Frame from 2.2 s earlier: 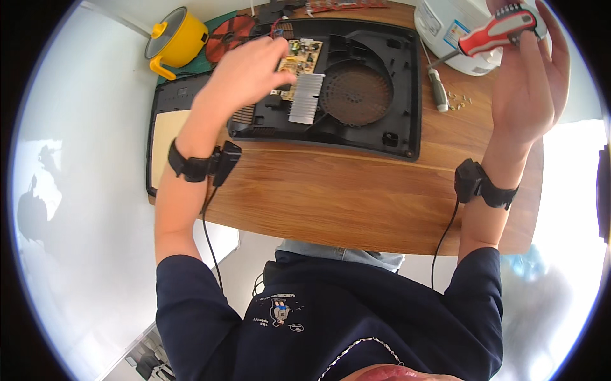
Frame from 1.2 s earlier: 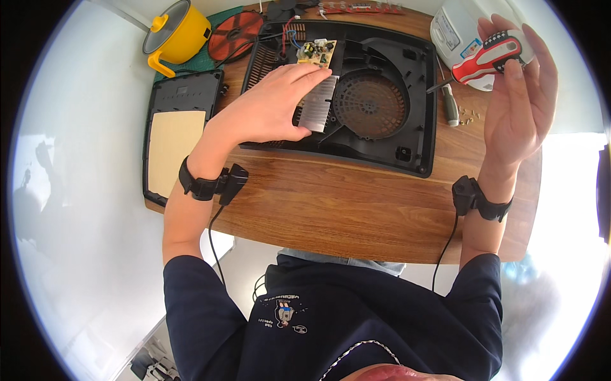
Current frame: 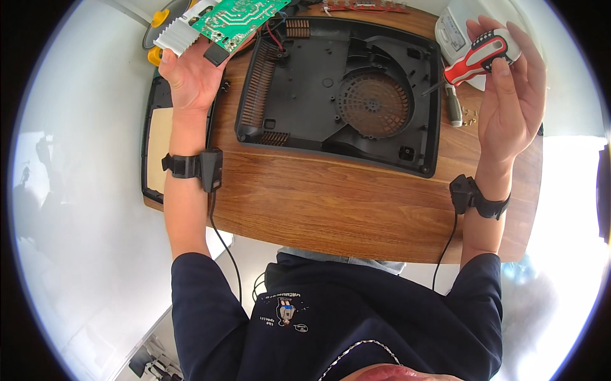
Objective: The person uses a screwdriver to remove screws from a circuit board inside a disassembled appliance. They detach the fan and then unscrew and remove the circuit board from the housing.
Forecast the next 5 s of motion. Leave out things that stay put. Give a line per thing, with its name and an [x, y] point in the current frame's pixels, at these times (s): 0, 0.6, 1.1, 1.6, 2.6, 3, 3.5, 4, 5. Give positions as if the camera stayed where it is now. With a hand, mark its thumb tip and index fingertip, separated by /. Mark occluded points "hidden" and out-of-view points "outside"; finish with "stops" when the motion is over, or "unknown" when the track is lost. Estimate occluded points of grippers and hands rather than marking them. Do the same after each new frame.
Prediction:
green circuit board with silver heatsink: [224, 21] [225, 26] [253, 38] [272, 31] stops
stars-and-stripes screwdriver: [472, 64] [468, 64] [463, 63] [434, 47] [361, 16] [358, 14] [358, 15] [357, 17] [321, 25]
left hand: [167, 48]/[200, 10] [162, 47]/[202, 28] [186, 62]/[230, 26] [224, 36]/[259, 2] [217, 41]/[269, 11] [218, 46]/[270, 12] [225, 47]/[273, 10] [224, 50]/[271, 16] [268, 36]/[274, 25]
right hand: [507, 62]/[507, 24] [500, 61]/[500, 24] [497, 61]/[501, 23] [490, 56]/[490, 29] [410, 17]/outside [407, 14]/outside unknown

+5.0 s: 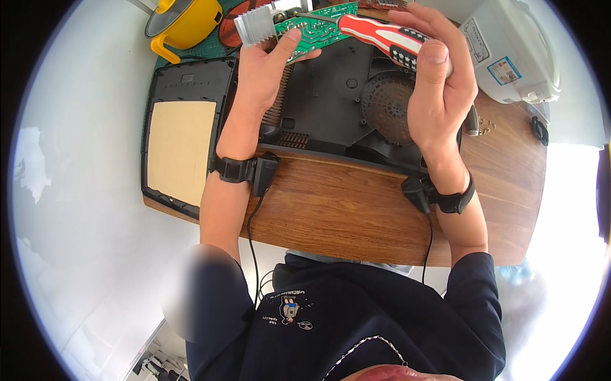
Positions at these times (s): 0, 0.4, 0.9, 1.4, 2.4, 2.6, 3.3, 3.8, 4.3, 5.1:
stars-and-stripes screwdriver: [375, 33] [366, 39] [368, 39] [368, 45] [361, 37] [362, 35] [368, 44] [367, 49] [364, 45] [366, 42]
left hand: [296, 32]/[301, 21] [295, 34]/[297, 23] [295, 34]/[298, 26] [293, 32]/[296, 23] [283, 29]/[289, 22] [284, 31]/[289, 23] [290, 32]/[295, 24] stops
right hand: [427, 36]/[415, 16] [384, 54]/[400, 24] [383, 51]/[400, 16] [373, 60]/[385, 22] [385, 49]/[408, 10] [385, 56]/[405, 7] [388, 58]/[400, 8] [380, 70]/[377, 29] [375, 73]/[382, 29] [395, 69]/[404, 25]

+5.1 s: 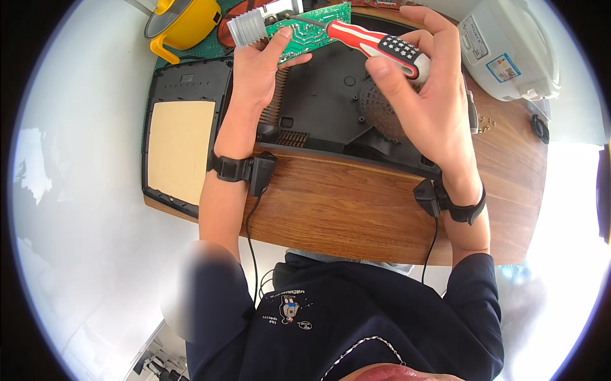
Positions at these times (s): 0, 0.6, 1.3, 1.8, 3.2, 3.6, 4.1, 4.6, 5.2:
green circuit board with silver heatsink: [290, 28] [293, 28] [294, 29] [291, 30] [298, 32] stops
stars-and-stripes screwdriver: [362, 40] [366, 39] [369, 40] [365, 39] [367, 48] [366, 48] [362, 47] [367, 55] [366, 46]
left hand: [288, 32]/[291, 21] [289, 30]/[295, 23] [288, 31]/[294, 25] [287, 32]/[293, 25] [296, 35]/[298, 25] [295, 35]/[298, 24] [295, 34]/[298, 25] [301, 37]/[303, 28] [299, 34]/[298, 21]
right hand: [392, 66]/[400, 22] [398, 80]/[405, 33] [381, 36]/outside [379, 47]/outside [382, 59]/[384, 41] [379, 60]/[381, 41] [370, 67]/[381, 38] [374, 72]/[378, 48] [383, 62]/[398, 20]

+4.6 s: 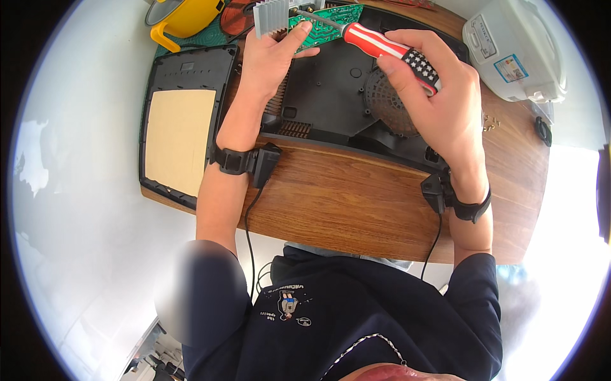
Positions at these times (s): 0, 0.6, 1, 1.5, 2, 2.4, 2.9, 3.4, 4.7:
stars-and-stripes screwdriver: [377, 46] [376, 36] [370, 36] [375, 32] [382, 32] [381, 34] [373, 31] [383, 33] [381, 35]
left hand: [307, 26]/[310, 17] [306, 23]/[305, 10] [303, 22]/[305, 13] [300, 23]/[304, 16] [306, 24]/[308, 14] [303, 22]/[305, 9] [301, 21]/[307, 15] [308, 24]/outside [303, 21]/[303, 5]
right hand: [383, 64]/[389, 40] [393, 54]/[411, 12] [395, 48]/[412, 13] [393, 59]/[423, 11] [412, 43]/[426, 10] [390, 52]/[421, 24] [393, 52]/[413, 21] [395, 53]/[411, 15] [402, 49]/[418, 26]

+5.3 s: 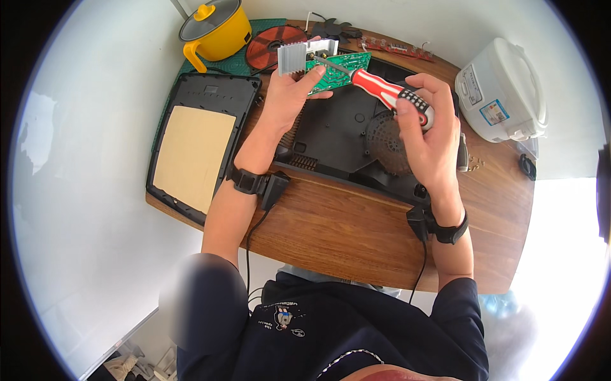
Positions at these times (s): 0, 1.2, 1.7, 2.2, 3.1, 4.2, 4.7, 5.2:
stars-and-stripes screwdriver: [380, 90] [382, 90] [385, 91] [423, 92] [351, 50] [496, 166] [482, 177] [514, 169]
left hand: [321, 70]/[318, 48] [322, 70]/[319, 48] [319, 66]/[324, 59] [322, 67]/[325, 56] [332, 69]/[334, 57] [323, 69]/[321, 48] [319, 68]/[322, 56] [325, 70]/[323, 47]
right hand: [397, 111]/[408, 85] [395, 107]/[398, 85] [396, 106]/[402, 86] [409, 81]/[397, 69] [328, 61]/[335, 63] [485, 159]/[489, 163] [475, 174]/[481, 178] [496, 163]/[502, 154]

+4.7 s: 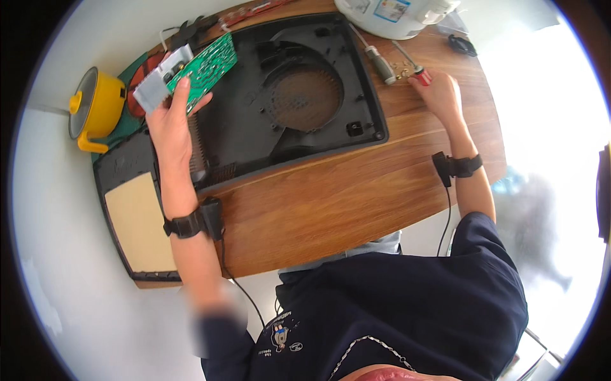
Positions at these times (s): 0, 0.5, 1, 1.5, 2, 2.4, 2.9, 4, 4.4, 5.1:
stars-and-stripes screwdriver: [422, 77] [450, 52] [276, 56] [261, 62] [264, 63] [267, 63] [268, 58] [269, 58] [270, 57] [270, 64]
left hand: [185, 78]/[185, 64] [193, 75]/[183, 56] [192, 73]/[183, 55] [195, 73]/[184, 52] stops
right hand: [412, 78]/[421, 80] [426, 56]/[429, 44] [292, 61]/[280, 40] [271, 70]/[262, 50] [274, 70]/[263, 52] [278, 72]/[265, 52] [297, 38]/[281, 41] [289, 67]/[290, 34] [292, 64]/[288, 35] [296, 56]/[283, 52]

